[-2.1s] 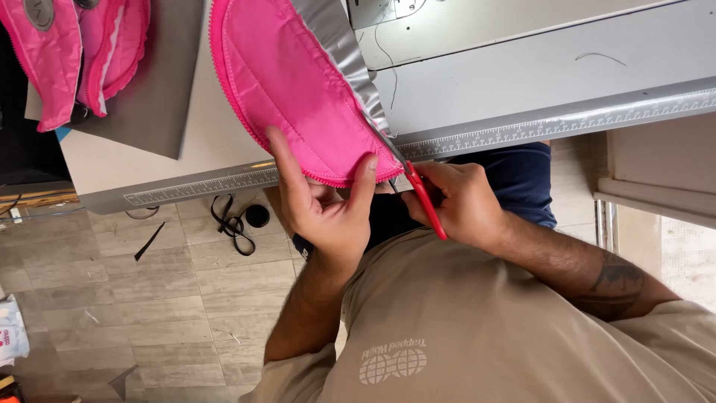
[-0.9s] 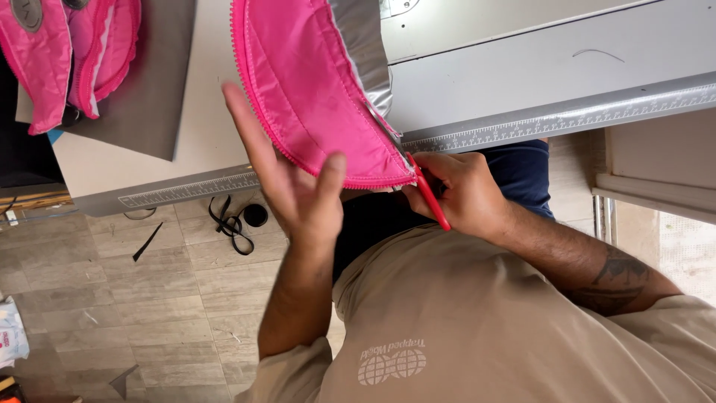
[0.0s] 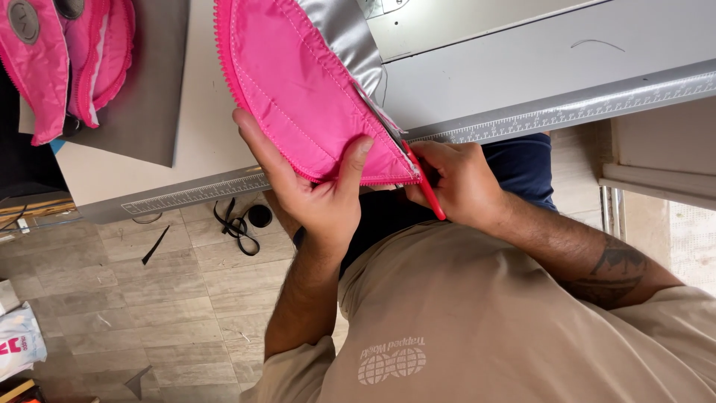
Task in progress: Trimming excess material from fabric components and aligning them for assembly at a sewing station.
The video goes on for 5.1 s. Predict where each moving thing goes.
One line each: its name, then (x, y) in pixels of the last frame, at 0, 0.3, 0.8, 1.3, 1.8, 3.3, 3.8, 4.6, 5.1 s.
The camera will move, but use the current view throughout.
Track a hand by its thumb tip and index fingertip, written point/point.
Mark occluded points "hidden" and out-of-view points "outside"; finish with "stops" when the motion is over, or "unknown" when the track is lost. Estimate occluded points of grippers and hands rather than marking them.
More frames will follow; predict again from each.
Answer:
red-handled scissors: (408, 151) (408, 140) (412, 145) (411, 139) (413, 134) (409, 133) (398, 148) (393, 166) (388, 174)
pink half-moon zipper piece: (302, 95) (332, 107) (331, 108) (351, 120) (362, 120) (385, 176) (367, 187) (357, 210) (356, 213)
silver lining offcut strip: (349, 39) (378, 48) (378, 40) (385, 49) (396, 51) (443, 82) (400, 81) (394, 100) (379, 101)
left hand: (364, 139)/(242, 126) (380, 151)/(275, 129) (381, 157)/(275, 135) (362, 126)/(245, 77) (370, 132)/(259, 84) (368, 125)/(371, 127) (353, 120)/(365, 124) (362, 145)/(362, 149) (351, 156)/(356, 158)
right hand: (416, 182)/(402, 152) (399, 172)/(396, 139) (396, 175)/(399, 140) (409, 161)/(403, 137) (407, 159)/(404, 134) (412, 156)/(402, 130) (389, 171)/(394, 152) (397, 189)/(396, 166) (392, 198)/(390, 176)

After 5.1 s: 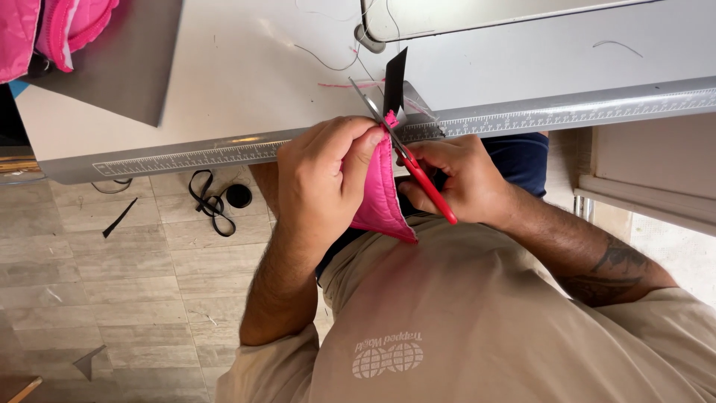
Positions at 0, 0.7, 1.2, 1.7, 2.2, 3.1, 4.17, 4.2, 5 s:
red-handled scissors: (406, 157) (395, 164) (462, 166) (636, 6) outside stops
pink half-moon zipper piece: (380, 190) (373, 203) (303, 210) (243, 95) outside outside outside stops
silver lining offcut strip: (396, 82) (375, 100) (375, 113) (375, 113) (398, 176) hidden hidden hidden hidden
pink quilted panel with round logo: (76, 25) (76, 25) (76, 25) (76, 25) (76, 25) (76, 25) outside outside outside
left hand: (378, 130)/(381, 134) (370, 140)/(374, 147) (270, 116)/(281, 126) unknown
right hand: (403, 183)/(403, 160) (389, 198)/(390, 166) (451, 204)/(459, 146) (657, 66)/(658, 37) (494, 88)/(499, 71) (418, 104)/(417, 79) (417, 96)/(419, 79) (417, 96)/(419, 79) (408, 98)/(414, 77)

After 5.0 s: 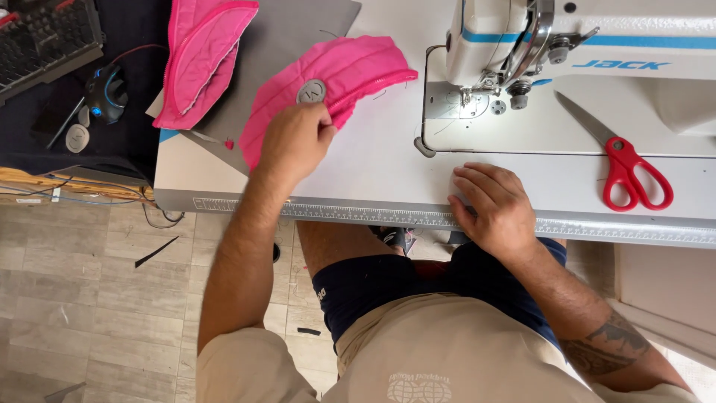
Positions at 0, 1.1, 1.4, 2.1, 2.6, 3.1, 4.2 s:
pink half-moon zipper piece: (207, 50) (207, 50) (238, 77) (204, 80) (203, 80) (197, 91) (197, 91)
pink quilted panel with round logo: (319, 90) (403, 176) (398, 177) (398, 172) (396, 174) (395, 177) (388, 167)
second pink quilted logo panel: (185, 84) (185, 84) (214, 76) (184, 98) (177, 105) (211, 99) (211, 99)
silver and black fabric sheet: (280, 39) (280, 39) (280, 39) (280, 39) (280, 39) (280, 39) (263, 271)
left hand: (332, 130)/(327, 128) (351, 154)/(342, 131) (277, 113)/(242, 67) (177, 123)/(167, 103) (171, 153)/(158, 132) (277, 164)/(278, 128) (344, 247)/(345, 208)
right hand: (449, 192)/(455, 179) (423, 213)/(427, 194) (422, 219)/(431, 197) (419, 219)/(429, 194) (418, 219)/(429, 193) (418, 219)/(428, 198) (394, 212)/(412, 211)

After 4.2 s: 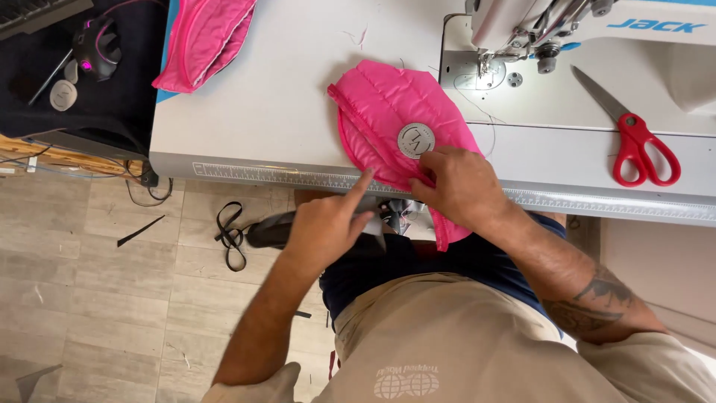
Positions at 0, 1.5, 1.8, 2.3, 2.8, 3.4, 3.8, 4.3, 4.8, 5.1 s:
red-handled scissors: (631, 124) (631, 124) (631, 124) (637, 128) (556, 224) (474, 280) (479, 244) (521, 248) (654, 145) (658, 121)
pink half-moon zipper piece: (213, 36) hidden (173, 48) (208, 127) (144, 172) (253, 173) (222, 169) outside (244, 21) (257, 30)
pink quilted panel with round logo: (408, 134) (406, 108) (411, 113) stops
silver and black fabric sheet: (285, 229) hidden (225, 177) (320, 241) (324, 267) (364, 255) (366, 245) (227, 147) (242, 142) (255, 187)
right hand: (413, 181)/(431, 181) (362, 155)/(391, 138) (404, 190)/(416, 173) (635, 168)/(638, 144) (575, 259)/(565, 205) (472, 327)/(415, 286) (447, 285)/(438, 261) (491, 273)/(488, 247) (643, 185)/(655, 171) (632, 158)/(643, 144)

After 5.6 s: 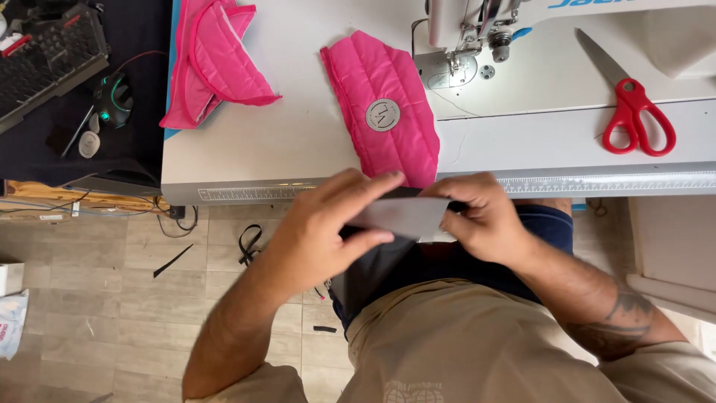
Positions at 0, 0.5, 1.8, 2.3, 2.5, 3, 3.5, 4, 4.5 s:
pink quilted panel with round logo: (383, 112) (383, 112) (383, 112) (383, 112) (383, 112) (358, 143) (397, 146) (436, 123) (399, 107)
silver and black fabric sheet: (380, 241) (437, 207) (524, 205) (415, 228) (393, 222) (409, 251) (413, 190) (430, 181) (400, 173)
left hand: (380, 233)/(399, 175) (339, 137)/(342, 123) (459, 299)/(432, 159) (352, 216)/(328, 176) (327, 203)/(305, 163) (338, 68)/(320, 61) (414, 122)/(411, 118) (429, 203)/(460, 86) (412, 122)/(414, 66)
right hand: (426, 210)/(418, 203) (524, 203)/(519, 188) (539, 258)/(558, 256) (487, 225)/(492, 192) (461, 214)/(453, 180) (464, 237)/(442, 242) (439, 161)/(433, 161) (434, 150)/(447, 163) (437, 166)/(428, 175)

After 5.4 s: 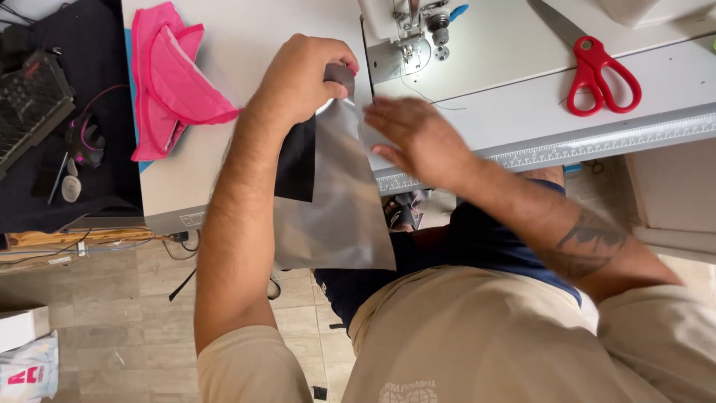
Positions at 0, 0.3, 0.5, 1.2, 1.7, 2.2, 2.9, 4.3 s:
pink quilted panel with round logo: (351, 69) (364, 72) (372, 73) (400, 78) (405, 76) (403, 75) (402, 74) (409, 63)
silver and black fabric sheet: (330, 185) (341, 169) (360, 157) (365, 152) (354, 159) (362, 153) (362, 152) (374, 151)
left hand: (344, 90)/(352, 71) (370, 91)/(371, 71) (381, 90)/(384, 64) (344, 118)/(355, 59) (376, 93)/(364, 72) (382, 89)/(375, 80) (391, 84)/(383, 72) (392, 70)/(404, 69)
right hand: (376, 152)/(368, 123) (454, 65)/(461, 36) (447, 68)/(453, 30) (399, 125)/(394, 119) (400, 129)/(391, 122) (414, 92)/(408, 94) (406, 103)/(400, 101) (412, 95)/(404, 84)

